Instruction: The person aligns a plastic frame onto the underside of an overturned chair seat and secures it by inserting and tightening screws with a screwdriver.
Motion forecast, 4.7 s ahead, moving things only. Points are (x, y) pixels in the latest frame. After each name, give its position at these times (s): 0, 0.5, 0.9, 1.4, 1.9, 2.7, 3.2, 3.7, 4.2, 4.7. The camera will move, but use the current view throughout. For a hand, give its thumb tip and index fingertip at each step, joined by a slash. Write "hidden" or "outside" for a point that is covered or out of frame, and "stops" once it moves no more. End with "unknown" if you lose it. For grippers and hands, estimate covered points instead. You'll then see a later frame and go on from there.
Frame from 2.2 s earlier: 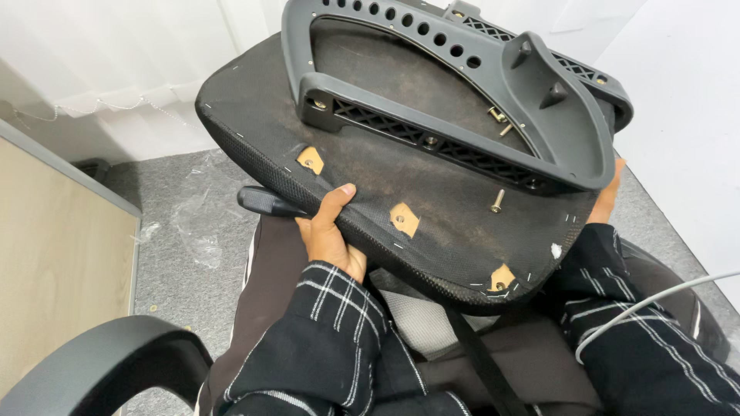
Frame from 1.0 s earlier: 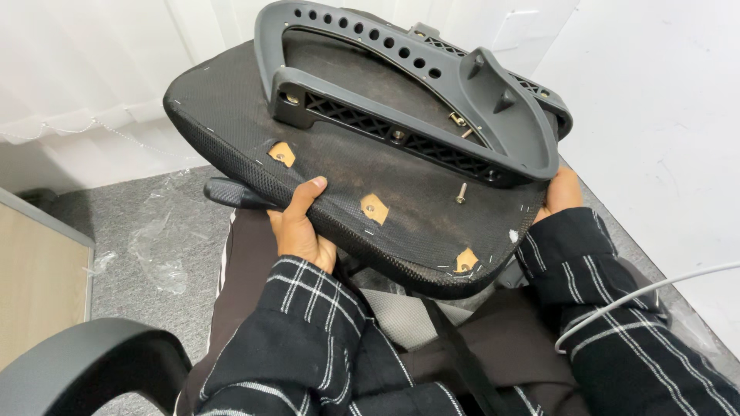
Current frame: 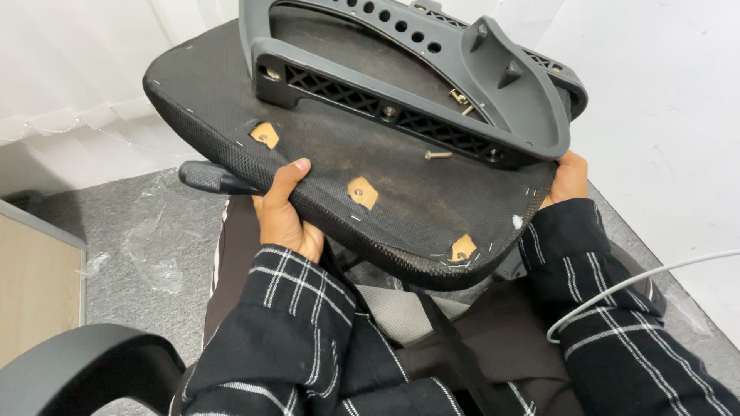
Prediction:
black padded chair seat: (364, 139) (353, 129) (355, 124) (352, 121) (356, 120) (358, 121) (357, 124) (347, 122) (342, 129) (340, 142)
black-handled screwdriver: (215, 179) (216, 179) (217, 169) (217, 171) (219, 168) (222, 165) (220, 169) (216, 168) (195, 171) (185, 180)
left hand: (303, 164)/(287, 145) (300, 159)/(287, 145) (302, 151)/(297, 142) (298, 148)/(295, 138) (301, 147)/(295, 135) (306, 147)/(294, 132) (308, 153)/(290, 137) (308, 151)/(287, 137) (288, 154)/(277, 138) (280, 167)/(263, 149)
right hand: (548, 139)/(535, 129) (526, 116)/(508, 105) (530, 116)/(510, 108) (524, 111)/(505, 108) (526, 109)/(504, 107) (533, 114)/(513, 109) (530, 117)/(511, 119) (528, 125)/(511, 127) (526, 147)/(505, 148) (525, 163)/(504, 164)

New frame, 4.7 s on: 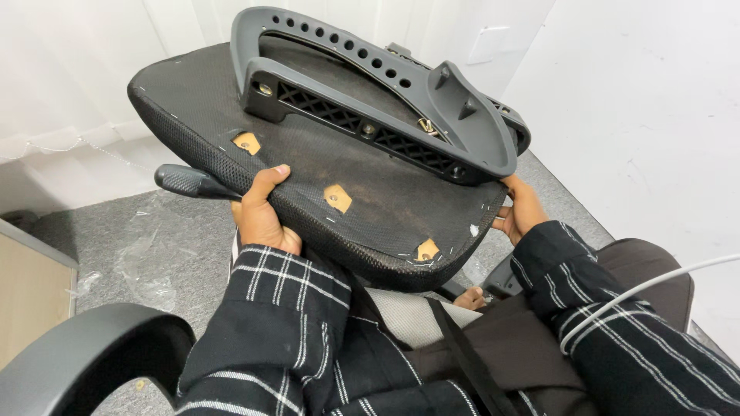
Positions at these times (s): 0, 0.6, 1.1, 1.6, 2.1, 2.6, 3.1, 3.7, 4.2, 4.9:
black padded chair seat: (335, 153) (331, 146) (337, 150) (339, 145) (335, 138) (331, 132) (337, 121) (339, 122) (329, 124) (342, 126)
black-handled screwdriver: (194, 183) (182, 173) (192, 176) (203, 170) (195, 171) (188, 163) (191, 132) (187, 146) (183, 164) (186, 137)
left hand: (281, 170)/(265, 157) (269, 161)/(266, 154) (274, 166)/(275, 160) (281, 161)/(282, 151) (273, 157)/(276, 147) (265, 149)/(270, 136) (262, 122)/(265, 107) (241, 126)/(242, 110) (243, 132)/(243, 114) (256, 125)/(264, 118)
right hand: (503, 171)/(485, 174) (500, 171)/(482, 176) (517, 131)/(484, 147) (508, 127)/(488, 131) (507, 121)/(488, 126) (497, 117)/(478, 123) (498, 118)/(481, 121) (494, 113)/(477, 117) (490, 110)/(473, 114) (492, 121)/(478, 122)

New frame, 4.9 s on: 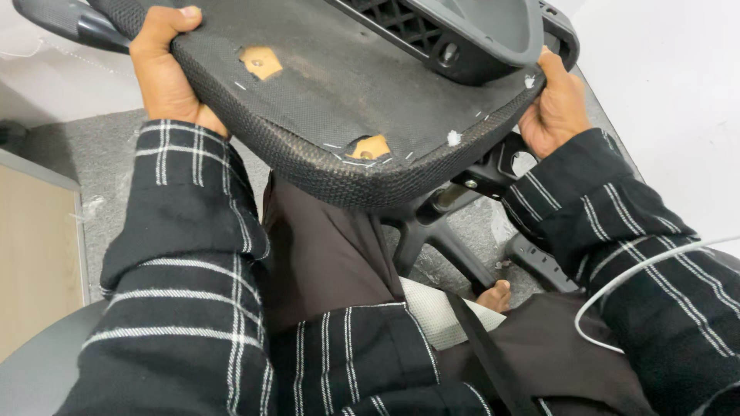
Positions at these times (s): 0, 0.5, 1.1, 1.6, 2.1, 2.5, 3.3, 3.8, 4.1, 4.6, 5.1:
black padded chair seat: (324, 35) (310, 46) (313, 89) (292, 80) (290, 66) (278, 75) (286, 48) (300, 51) (316, 57) (317, 48) (268, 7)
grey plastic armrest frame: (434, 25) (434, 25) (434, 25) (434, 25) (434, 25) (280, 23) (286, 11) (301, 22) (343, 50) (307, 33) (314, 44)
black-handled screwdriver: (75, 21) (100, 67) (127, 107) (128, 110) (134, 115) (153, 136) (194, 109) (198, 107) (204, 98) (220, 84) (161, 58)
left hand: (187, 15)/(205, 8) (203, 53)/(214, 42) (227, 98)/(223, 86) (223, 100)/(210, 81) (233, 92)/(212, 93) (240, 106)/(196, 128) (261, 73)/(224, 127) (264, 65)/(229, 123) (267, 59)/(242, 98) (284, 58)/(248, 97) (202, 46)/(199, 56)
right hand: (539, 48)/(519, 49) (554, 60)/(532, 65) (543, 97)/(523, 98) (525, 100)/(501, 100) (548, 62)/(541, 79) (487, 60)/(513, 56) (516, 37)/(520, 39) (525, 52)/(524, 51) (523, 44)/(522, 47) (526, 54)/(531, 39) (575, 51)/(564, 39)

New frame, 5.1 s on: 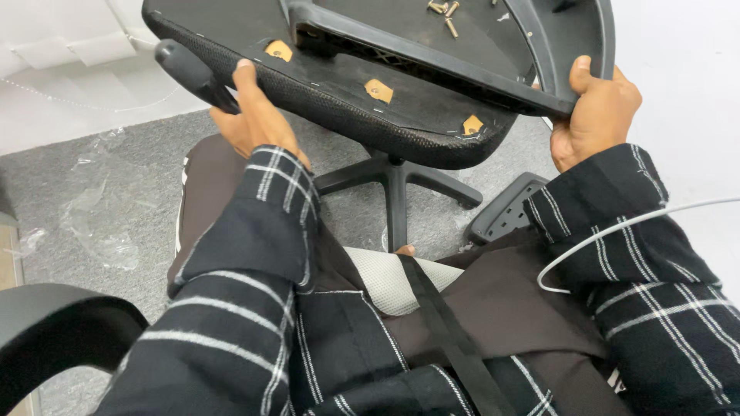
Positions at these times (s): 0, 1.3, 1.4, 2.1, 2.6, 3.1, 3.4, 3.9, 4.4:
grey plastic armrest frame: (422, 60) (395, 136) (395, 133) (408, 148) (421, 153) (418, 154) (445, 151) (379, 91) outside
black-handled screwdriver: (197, 76) (115, 51) (116, 51) outside (415, 125) (407, 121) (453, 54) (376, 171) (296, 152)
left hand: (244, 64)/(227, 73) (210, 74)/(183, 69) (208, 75)/(184, 70) (343, 53)/(309, 61) (411, 174)/(373, 160) (414, 152)/(370, 149) (439, 107)/(415, 129) (411, 176)/(402, 189) (333, 140)/(340, 160)
right hand: (581, 59)/(569, 49) (550, 64)/(540, 47) (550, 64)/(537, 48) (540, 83)/(528, 73) (521, 99)/(533, 68) (464, 172)/(465, 161) (461, 167)/(459, 149) (460, 131)/(461, 114) (487, 37)/(475, 26)

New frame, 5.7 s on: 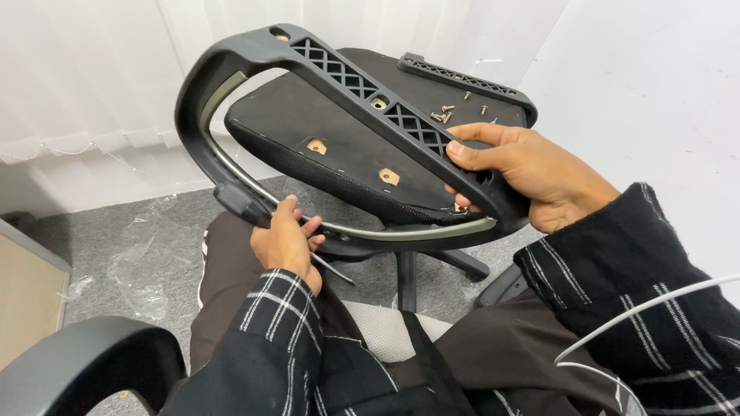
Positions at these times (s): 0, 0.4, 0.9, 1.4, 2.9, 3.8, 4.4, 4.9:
grey plastic armrest frame: (377, 109) (394, 112) (407, 111) (398, 136) (374, 163) (371, 165) (372, 169) (378, 172)
black-handled screwdriver: (249, 208) (276, 170) (288, 158) (288, 159) (272, 165) (272, 172) (273, 174) (276, 181)
left hand: (289, 199)/(288, 208) (292, 147)/(301, 180) (301, 132)/(319, 170) (306, 130)/(332, 155) (331, 141)/(320, 158) (329, 144)/(308, 168) (332, 151)/(314, 167) (336, 156)/(315, 171)
right hand: (453, 148)/(438, 144) (460, 146)/(445, 146) (474, 147)/(457, 149) (466, 164)/(454, 160) (465, 243)/(477, 189) (462, 236)/(476, 193) (465, 239)/(476, 196) (472, 242)/(479, 203)

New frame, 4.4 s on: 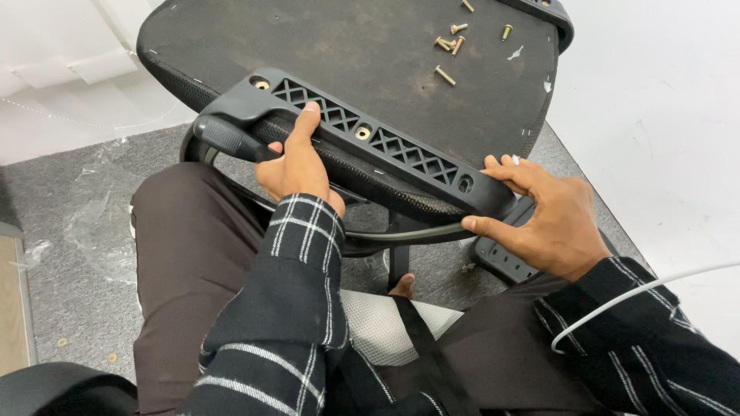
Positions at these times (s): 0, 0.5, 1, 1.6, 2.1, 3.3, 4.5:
black padded chair seat: (356, 58) (356, 58) (327, 66) (341, 71) (294, 81) (303, 91) (296, 102)
grey plastic armrest frame: (363, 135) (370, 139) (391, 152) (412, 163) (411, 173) (433, 174) (446, 178)
black-handled screwdriver: (237, 140) (242, 147) (257, 179) (287, 200) (296, 212) (194, 150) (198, 149)
left hand: (311, 111)/(290, 130) (317, 117)/(292, 134) (334, 136)/(310, 156) (356, 152)/(340, 175) (355, 162)/(349, 181) (287, 156)/(234, 178) (302, 162)/(228, 175)
right hand: (472, 226)/(489, 173) (480, 229)/(492, 181) (501, 229)/(503, 179) (448, 217)/(457, 150) (395, 195)/(405, 146) (425, 192)/(424, 150) (437, 198)/(438, 153)

